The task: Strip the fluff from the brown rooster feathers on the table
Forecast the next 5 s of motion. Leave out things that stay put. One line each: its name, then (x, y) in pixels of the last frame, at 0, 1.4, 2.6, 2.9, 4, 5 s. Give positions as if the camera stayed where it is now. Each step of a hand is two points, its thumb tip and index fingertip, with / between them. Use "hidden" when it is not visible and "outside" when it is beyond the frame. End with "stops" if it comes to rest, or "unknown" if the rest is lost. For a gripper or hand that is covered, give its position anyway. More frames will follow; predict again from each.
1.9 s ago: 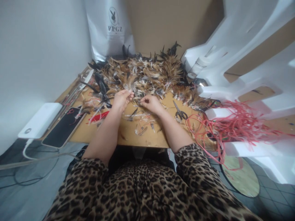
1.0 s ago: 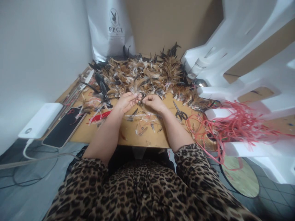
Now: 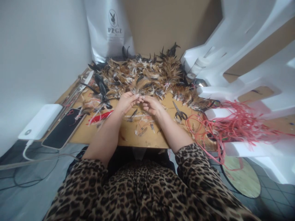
bunch of brown rooster feathers: (139, 86) (139, 90) (133, 87) stops
right hand: (141, 97)/(142, 99) (142, 95)/(143, 98) (147, 100)/(147, 102) (145, 101)/(146, 101) (150, 99)/(149, 100) (146, 100)/(144, 100)

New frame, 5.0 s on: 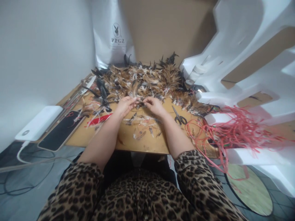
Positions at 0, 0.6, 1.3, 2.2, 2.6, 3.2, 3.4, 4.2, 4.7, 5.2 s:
bunch of brown rooster feathers: (135, 90) (137, 94) (141, 96) (140, 94) (135, 91) (135, 92) (137, 93) (138, 93) stops
left hand: (137, 98)/(137, 99) (139, 100)/(138, 101) (140, 102)/(139, 104) (142, 102)/(141, 103) (138, 99)/(137, 101) (136, 99)/(136, 100) (139, 101)/(139, 101) (139, 102)/(139, 101) (140, 102)/(141, 102) (142, 103)/(142, 104)
right hand: (146, 104)/(143, 104) (145, 104)/(144, 104) (146, 103)/(144, 103) (142, 99)/(143, 101) (146, 103)/(144, 100) (148, 98)/(148, 101) (146, 97)/(146, 99) (144, 100)/(143, 98) (143, 98)/(147, 102) (141, 99)/(146, 102)

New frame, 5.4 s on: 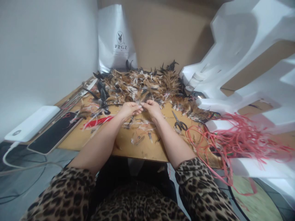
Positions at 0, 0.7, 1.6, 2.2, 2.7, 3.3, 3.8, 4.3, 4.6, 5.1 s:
bunch of brown rooster feathers: (140, 97) (141, 98) (134, 94) (132, 93) (135, 95) (137, 94) (135, 93) (138, 98) (138, 98) (126, 90)
left hand: (143, 107)/(142, 109) (143, 109)/(143, 111) (137, 102)/(136, 103) (134, 100)/(134, 101) (137, 103)/(138, 103) (138, 102)/(137, 104) (136, 101)/(136, 101) (140, 106)/(141, 106) (140, 106)/(140, 106) (130, 97)/(130, 98)
right hand: (141, 103)/(146, 106) (140, 104)/(142, 106) (150, 110)/(149, 111) (145, 108)/(142, 103) (150, 97)/(148, 97) (144, 107)/(143, 107) (143, 103)/(144, 105) (142, 101)/(143, 102) (142, 101)/(142, 102) (145, 102)/(144, 103)

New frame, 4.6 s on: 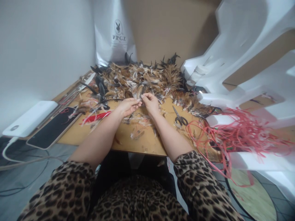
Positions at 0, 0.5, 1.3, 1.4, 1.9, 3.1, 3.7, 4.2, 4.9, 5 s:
bunch of brown rooster feathers: (138, 92) (125, 83) (131, 85) (133, 86) (136, 88) (138, 91) (124, 83) (124, 82) (135, 88) (135, 88)
left hand: (140, 101)/(140, 101) (130, 91)/(130, 92) (133, 94)/(133, 95) (134, 95)/(133, 96) (137, 98)/(136, 97) (140, 100)/(140, 101) (129, 91)/(129, 93) (127, 91)/(128, 92) (136, 98)/(136, 98) (137, 98)/(137, 99)
right hand: (142, 95)/(142, 97) (145, 97)/(144, 98) (144, 100)/(144, 101) (145, 100)/(145, 101) (144, 101)/(144, 101) (142, 95)/(145, 98) (145, 97)/(144, 98) (137, 102)/(137, 102) (148, 93)/(148, 94) (147, 94)/(147, 95)

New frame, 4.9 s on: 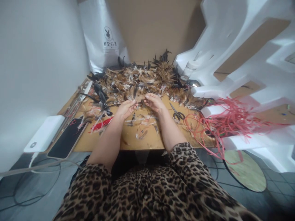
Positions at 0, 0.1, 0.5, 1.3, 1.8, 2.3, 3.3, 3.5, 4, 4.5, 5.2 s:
bunch of brown rooster feathers: (133, 93) (133, 93) (131, 91) (135, 94) (135, 94) (122, 89) (128, 91) (131, 93) stops
left hand: (136, 101)/(136, 102) (136, 102)/(136, 102) (133, 100)/(133, 100) (137, 102)/(137, 103) (138, 102)/(138, 104) (128, 97)/(129, 98) (132, 99)/(133, 99) (134, 100)/(136, 100) (136, 101)/(137, 101) (136, 102)/(137, 103) (134, 101)/(135, 100)
right hand: (146, 97)/(146, 97) (145, 97)/(145, 97) (140, 98)/(139, 98) (138, 99)/(140, 101) (137, 99)/(139, 101) (142, 95)/(141, 96) (144, 96)/(146, 97) (143, 96)/(146, 97) (141, 98)/(145, 100) (139, 101)/(140, 99) (136, 105)/(137, 105)

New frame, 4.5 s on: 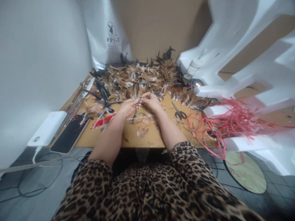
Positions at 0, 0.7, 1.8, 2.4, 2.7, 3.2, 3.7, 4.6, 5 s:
bunch of brown rooster feathers: (135, 91) (134, 91) (136, 91) (137, 93) (137, 93) (134, 88) (129, 88) (137, 92) (137, 91)
left hand: (138, 100)/(139, 101) (136, 99)/(137, 98) (137, 100)/(138, 99) (140, 101)/(139, 102) (140, 101)/(140, 104) (135, 97)/(136, 99) (133, 96)/(134, 98) (139, 100)/(140, 99) (141, 100)/(141, 101)
right hand: (141, 99)/(143, 97) (138, 103)/(139, 103) (140, 98)/(143, 99) (140, 98)/(143, 100) (140, 98)/(143, 100) (141, 99)/(142, 100) (139, 109)/(141, 109) (142, 95)/(142, 96) (141, 96)/(142, 100)

